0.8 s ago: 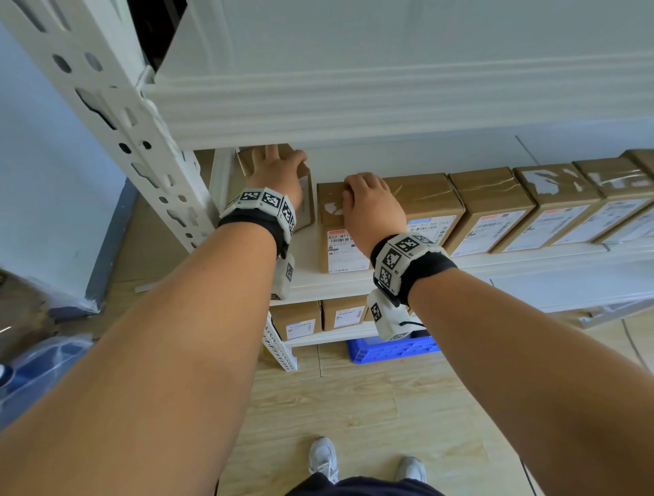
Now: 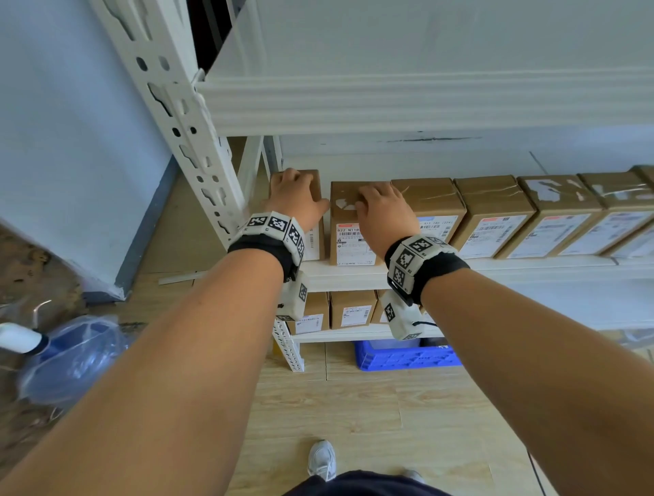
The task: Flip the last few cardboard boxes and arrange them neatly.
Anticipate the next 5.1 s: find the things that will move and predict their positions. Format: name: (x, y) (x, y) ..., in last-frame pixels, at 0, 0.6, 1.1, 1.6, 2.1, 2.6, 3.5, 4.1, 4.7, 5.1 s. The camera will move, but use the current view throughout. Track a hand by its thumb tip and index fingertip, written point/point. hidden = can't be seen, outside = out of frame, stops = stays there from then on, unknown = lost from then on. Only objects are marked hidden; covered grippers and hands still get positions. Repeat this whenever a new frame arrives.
left hand: (325, 199)/(309, 177) (323, 200)/(319, 187) (333, 192)/(328, 181) (410, 196)/(399, 178) (313, 208)/(306, 179) (310, 206)/(307, 194) (458, 202)/(453, 189) (491, 182)/(481, 167) (593, 198)/(576, 186) (592, 195)/(576, 184)
right hand: (363, 200)/(362, 193) (365, 203)/(360, 191) (397, 194)/(388, 176) (480, 201)/(476, 182) (384, 216)/(380, 182) (383, 222)/(371, 199) (509, 219)/(497, 190) (550, 222)/(544, 175) (645, 225)/(626, 184) (644, 219)/(625, 183)

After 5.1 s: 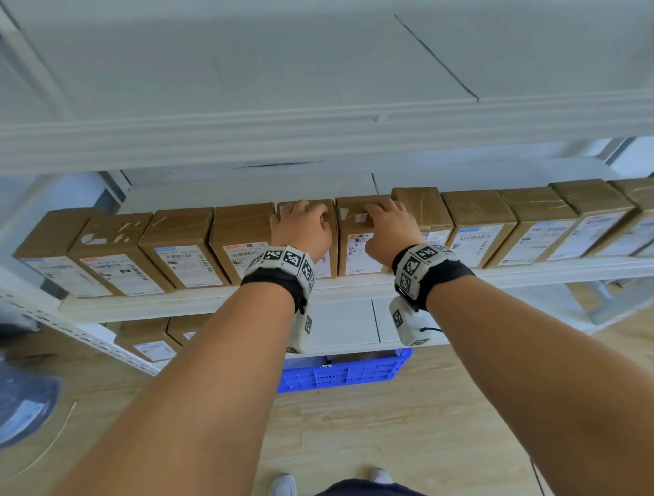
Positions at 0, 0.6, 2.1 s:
left hand: (324, 219)/(324, 209) (434, 226)/(417, 195) (561, 223)/(546, 197)
right hand: (374, 240)/(366, 206) (467, 236)/(470, 195) (606, 229)/(593, 186)

